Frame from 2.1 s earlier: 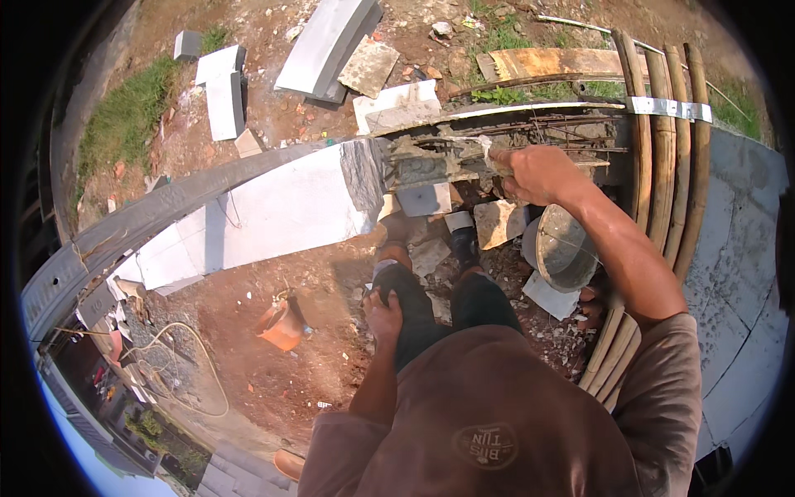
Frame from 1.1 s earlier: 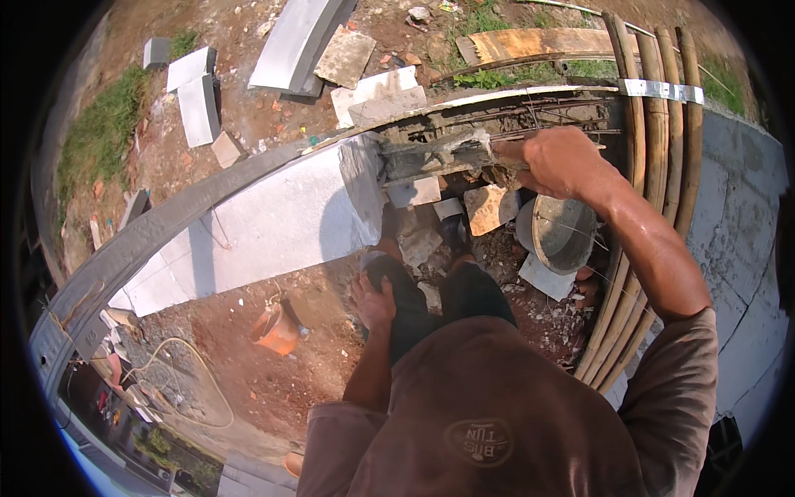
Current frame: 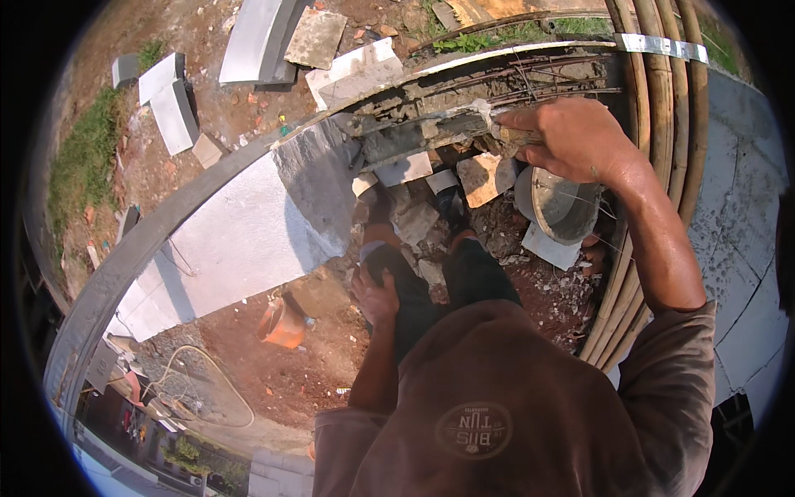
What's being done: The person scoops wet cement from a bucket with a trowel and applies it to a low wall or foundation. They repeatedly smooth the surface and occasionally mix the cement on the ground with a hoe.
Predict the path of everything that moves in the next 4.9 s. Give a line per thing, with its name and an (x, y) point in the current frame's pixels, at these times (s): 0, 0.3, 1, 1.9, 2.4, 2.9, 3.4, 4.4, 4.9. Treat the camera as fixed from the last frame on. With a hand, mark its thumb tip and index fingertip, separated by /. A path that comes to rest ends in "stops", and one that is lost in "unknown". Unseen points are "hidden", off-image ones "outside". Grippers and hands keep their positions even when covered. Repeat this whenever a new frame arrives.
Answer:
pointed steel trowel with wooden handle: (462, 122) (430, 116) (460, 108) (482, 106) (450, 121) (506, 109) (590, 148) (429, 169) (445, 184)
left hand: (386, 271)/(362, 263) (386, 267)/(362, 259) (388, 266)/(366, 259) (388, 264)/(367, 257) (387, 261)/(366, 255) (379, 261)/(358, 254) (377, 256)/(356, 252) (381, 301)/(361, 298) (385, 313)/(372, 307)
right hand: (526, 151)/(508, 122) (493, 133)/(471, 108) (503, 122)/(501, 114) (555, 124)/(524, 97) (510, 138)/(483, 115) (588, 156)/(559, 106) (603, 241)/(605, 216) (447, 169)/(445, 157) (485, 215)/(484, 200)

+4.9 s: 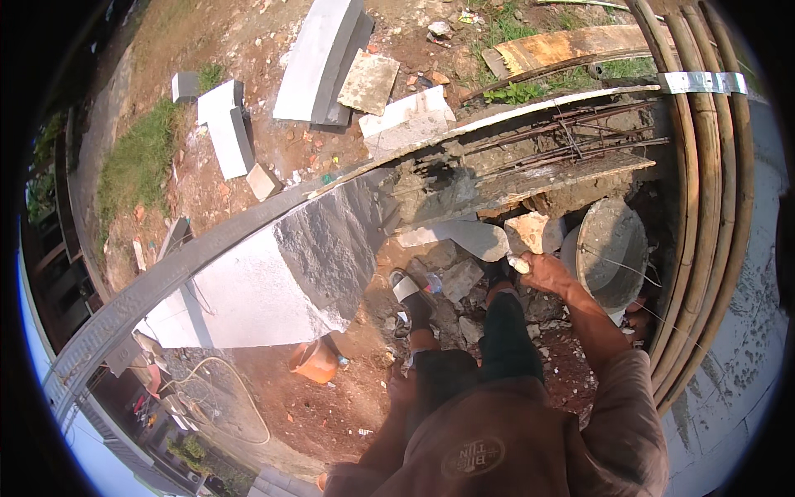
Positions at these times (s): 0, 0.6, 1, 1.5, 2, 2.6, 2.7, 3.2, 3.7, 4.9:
pointed steel trowel with wooden handle: (487, 245) (499, 174) (527, 174) (672, 276) (629, 232) (655, 295) (685, 332) hidden (82, 197) hidden
gray cement bucket with wire handle: (606, 255) (606, 255) (606, 255) (606, 255) (606, 263) (617, 320) (621, 346) (631, 353) (473, 423) (433, 443)
left hand: (414, 369)/(402, 361) (383, 373)/(376, 368) (384, 367)/(377, 362) (438, 328)/(430, 321) (476, 325)/(463, 315) (495, 271)/(488, 262) (542, 236)/(532, 228) (618, 220)/(626, 222) unknown
right hand: (526, 280)/(526, 264) (504, 250)/(509, 241) (503, 250)/(510, 235) (632, 313)/(643, 307) (641, 288)/(639, 273) (662, 375)/(662, 361) (679, 422)/(685, 405) unknown

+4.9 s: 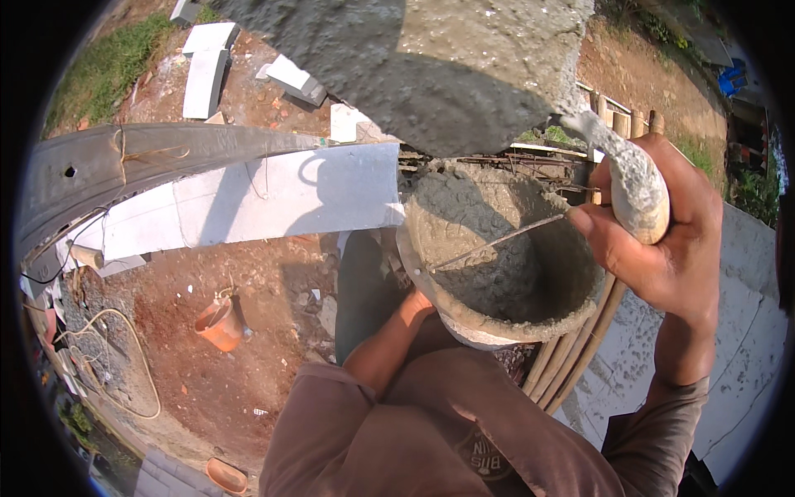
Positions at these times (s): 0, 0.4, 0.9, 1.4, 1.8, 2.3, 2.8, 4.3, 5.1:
pointed steel trowel with wooden handle: (509, 81) (513, 66) (527, 48) (543, 43) (526, 33) (521, 20) (526, 15) (588, 299) (579, 278)
gray cement bucket with wire handle: (501, 252) (501, 254) (507, 252) (509, 250) (507, 249) (507, 252) (504, 241) (532, 297) (518, 278)
right hand: (592, 222)/(607, 181) (585, 204)/(604, 172) (584, 183)/(609, 166) (577, 171)/(603, 154) (579, 159)/(604, 144) (568, 155)/(600, 144) (549, 135)/(578, 115) (577, 355)/(587, 352) (549, 295)/(550, 299)

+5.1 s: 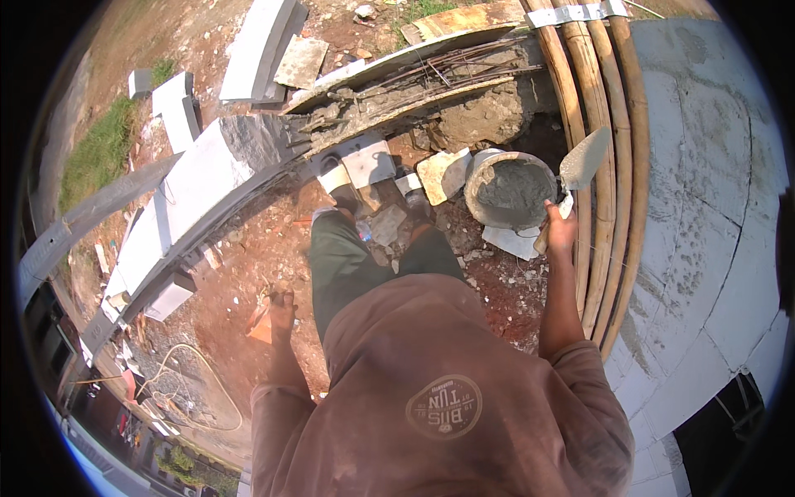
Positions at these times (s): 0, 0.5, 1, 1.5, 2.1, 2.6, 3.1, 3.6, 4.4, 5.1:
pointed steel trowel with wooden handle: (580, 171) (583, 184) (398, 93) (389, 104) (356, 104) (353, 109) (338, 114) (342, 109) (435, 92) (402, 90)
left hand: (286, 291)/(288, 291) (304, 250)/(299, 249) (336, 236)/(319, 234) (339, 236)/(321, 232) (338, 234)/(322, 232) (335, 233)/(321, 233) (336, 234)/(322, 236) (334, 235)/(320, 236) (286, 271)/(269, 264) (293, 311)/(287, 309)
right hand: (548, 201)/(552, 205) (557, 216)/(562, 218) (444, 107)/(437, 90) (420, 103)/(435, 94) (401, 116)/(387, 96) (390, 112)/(384, 92) (367, 110)/(368, 106) (377, 105)/(381, 97) (397, 151)/(406, 147) (373, 152)/(382, 150)

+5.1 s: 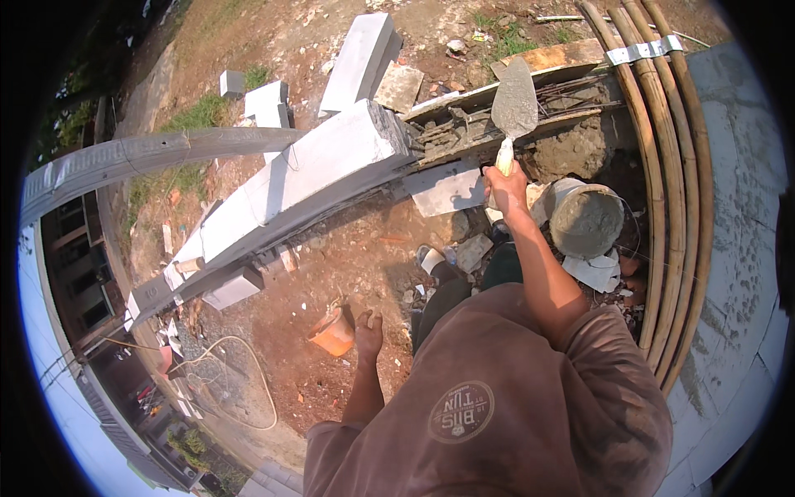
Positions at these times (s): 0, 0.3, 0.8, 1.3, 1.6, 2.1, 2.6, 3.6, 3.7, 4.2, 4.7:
pointed steel trowel with wooden handle: (513, 114) (467, 115) (521, 100) (489, 91) (465, 107) (438, 125) (524, 97) (479, 176) (475, 182) (466, 193) (488, 210)
left hand: (378, 316)/(371, 314) (369, 333)/(364, 331) (372, 347)/(367, 346) (375, 335)/(369, 333) (371, 336)/(365, 333) (375, 332)/(369, 329) (377, 331)/(371, 329) (428, 351)/(425, 353) (426, 347)/(424, 347) (425, 343)/(423, 345) (410, 302)/(403, 300)
right hand: (487, 166)/(493, 167) (459, 183)/(474, 174) (475, 164)/(492, 155) (451, 161)/(465, 152) (437, 176)/(456, 164) (432, 188)/(450, 175) (494, 155)/(504, 151) (506, 185)/(507, 177) (504, 186)/(506, 177) (506, 196)/(506, 189) (509, 238)/(518, 227)

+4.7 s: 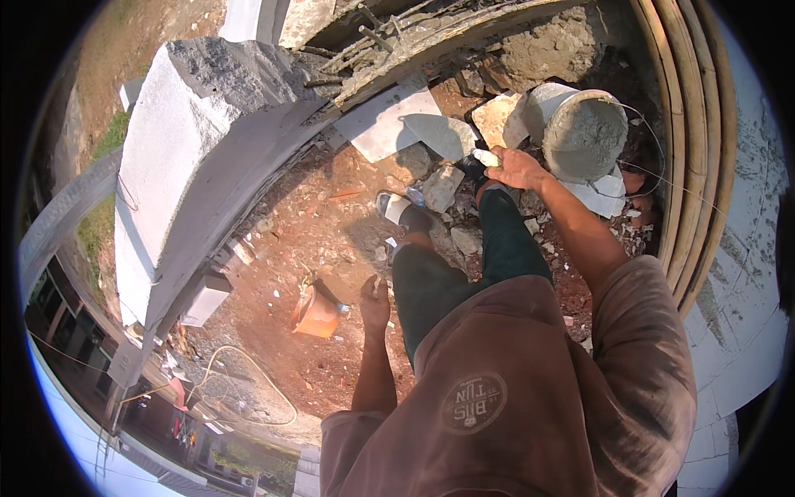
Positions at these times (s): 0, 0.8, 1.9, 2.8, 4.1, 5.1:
pointed steel trowel with wooden handle: (451, 139) (443, 105) (619, 176) (709, 158) (392, 220) (508, 13)
gray cement bucket with wire handle: (580, 132) (580, 132) (580, 132) (564, 173) (349, 268) (414, 200)
left hand: (381, 280)/(373, 276) (410, 246)/(393, 235) (481, 199)/(467, 175) (526, 252)/(479, 201) (308, 357)/(301, 367) (386, 289)/(384, 303)
right hand: (488, 172)/(495, 153) (459, 123)/(474, 119) (605, 224)/(615, 219) (659, 229)/(659, 222) (449, 214)/(429, 197) (637, 24)/outside

